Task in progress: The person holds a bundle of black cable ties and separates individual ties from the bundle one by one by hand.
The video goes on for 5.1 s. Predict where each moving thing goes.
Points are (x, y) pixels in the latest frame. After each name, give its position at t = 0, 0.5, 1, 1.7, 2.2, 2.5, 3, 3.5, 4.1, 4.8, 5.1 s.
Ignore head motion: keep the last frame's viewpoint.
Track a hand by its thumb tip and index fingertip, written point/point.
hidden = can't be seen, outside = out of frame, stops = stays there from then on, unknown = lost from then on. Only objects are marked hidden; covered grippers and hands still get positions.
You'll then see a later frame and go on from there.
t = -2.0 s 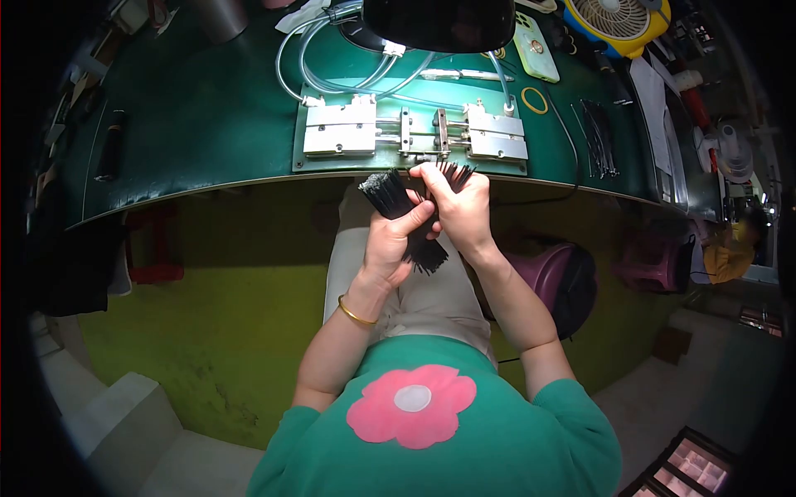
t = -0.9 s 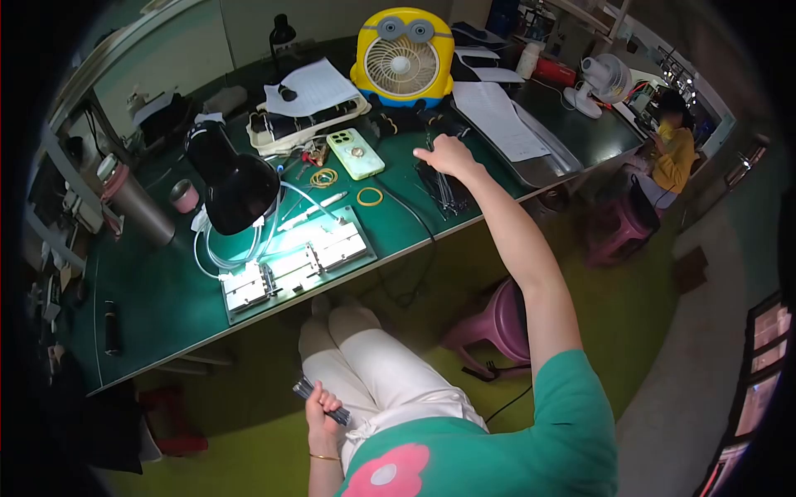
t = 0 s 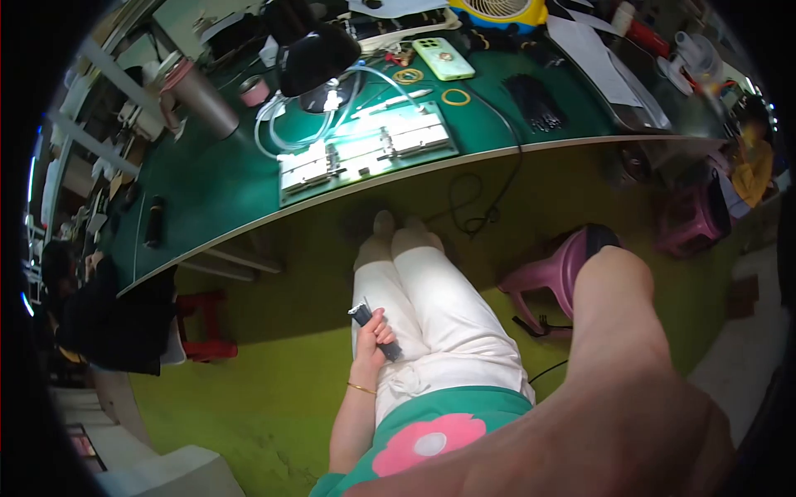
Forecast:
large bundle of black cable ties: (374, 331) (375, 331) (423, 348) (454, 320) (443, 309) (439, 308) (430, 297) (430, 306) (433, 326) (359, 219) (359, 213)
left hand: (378, 311)/(380, 313) (379, 310)/(380, 313) (439, 339)/(439, 343) (438, 414)/(465, 409) (295, 493)/(245, 496) (302, 443)/(278, 425) (398, 288)/(401, 283) (443, 307)/(443, 299) (448, 330)/(450, 330) (374, 212)/(380, 207) (375, 205)/(378, 200)
right hand: (680, 252)/(590, 420) (705, 335)/(641, 450) (410, 339)/(393, 328) (443, 288)/(436, 304) (431, 279)/(427, 292) (426, 281)/(434, 297) (413, 266)/(401, 270) (413, 281)/(406, 283) (399, 300)/(399, 297) (366, 189)/(363, 199) (364, 178)/(361, 188)

